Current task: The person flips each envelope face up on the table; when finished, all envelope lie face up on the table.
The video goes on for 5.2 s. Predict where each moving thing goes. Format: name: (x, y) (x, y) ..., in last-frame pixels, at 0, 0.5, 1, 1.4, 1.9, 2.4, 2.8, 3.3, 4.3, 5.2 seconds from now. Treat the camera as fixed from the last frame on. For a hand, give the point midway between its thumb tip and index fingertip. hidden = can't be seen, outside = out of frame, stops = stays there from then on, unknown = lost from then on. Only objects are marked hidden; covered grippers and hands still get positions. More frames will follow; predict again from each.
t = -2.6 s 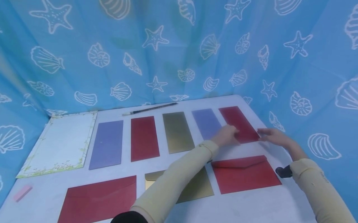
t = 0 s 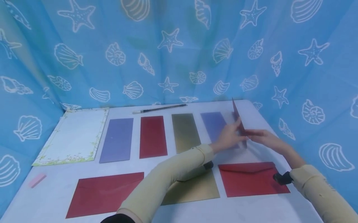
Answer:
red envelope: (239, 121) (240, 122) (245, 124) (244, 125) stops
left hand: (244, 126) (242, 128) (244, 131) (243, 135) (247, 139) (249, 146) (248, 145) (239, 139) (219, 146) (218, 147)
right hand: (246, 133) (247, 134) (254, 135) (257, 138) (258, 138) (257, 142) (257, 142) (250, 138) (234, 139) (237, 137)

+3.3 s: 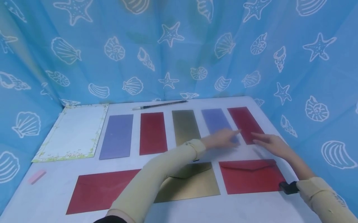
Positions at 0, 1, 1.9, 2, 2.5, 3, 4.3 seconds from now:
purple envelope: (218, 126) (219, 127) (219, 127) (219, 127) (221, 121) (218, 120) (212, 121)
left hand: (240, 137) (220, 144) (219, 144) (220, 144) (225, 139) (228, 127) (217, 126)
right hand: (252, 136) (235, 136) (238, 134) (238, 134) (237, 127) (232, 127) (221, 133)

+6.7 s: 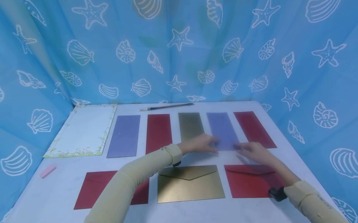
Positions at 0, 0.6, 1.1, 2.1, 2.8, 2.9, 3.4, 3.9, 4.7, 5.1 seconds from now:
left hand: (219, 147) (219, 146) (212, 144) (195, 145) (195, 145) (195, 144) (197, 141) (199, 137) (194, 135) (188, 137)
right hand: (235, 147) (235, 148) (231, 142) (205, 144) (211, 140) (212, 140) (206, 139) (201, 134) (195, 138) (195, 142)

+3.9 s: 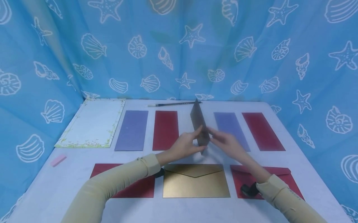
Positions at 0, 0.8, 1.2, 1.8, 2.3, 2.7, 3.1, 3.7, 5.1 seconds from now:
left hand: (207, 136) (202, 134) (196, 135) (195, 139) (193, 141) (193, 145) (193, 146) (184, 148) (166, 142)
right hand: (210, 133) (203, 136) (203, 141) (206, 142) (207, 142) (212, 146) (211, 145) (203, 141) (178, 144)

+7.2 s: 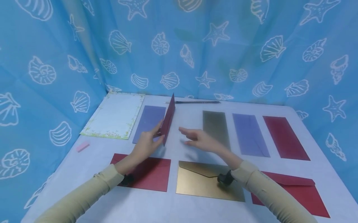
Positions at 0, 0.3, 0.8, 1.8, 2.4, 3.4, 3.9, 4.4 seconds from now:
red envelope: (168, 120) (166, 119) (174, 124) (181, 128) stops
left hand: (167, 128) (164, 125) (169, 133) (173, 140) (173, 144) (171, 147) (153, 144) (144, 142)
right hand: (184, 135) (185, 135) (185, 138) (188, 141) (194, 145) (191, 142) (178, 140) (166, 139)

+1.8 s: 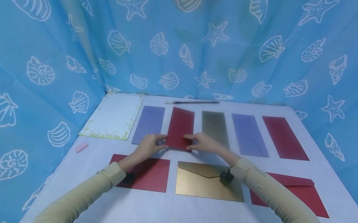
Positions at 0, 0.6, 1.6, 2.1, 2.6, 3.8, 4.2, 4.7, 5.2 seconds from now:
left hand: (172, 141) (172, 145) (170, 147) (152, 144) (143, 143) (152, 141) (151, 140) (153, 138) (152, 141)
right hand: (188, 142) (193, 146) (190, 143) (177, 141) (166, 140) (162, 141) (167, 136) stops

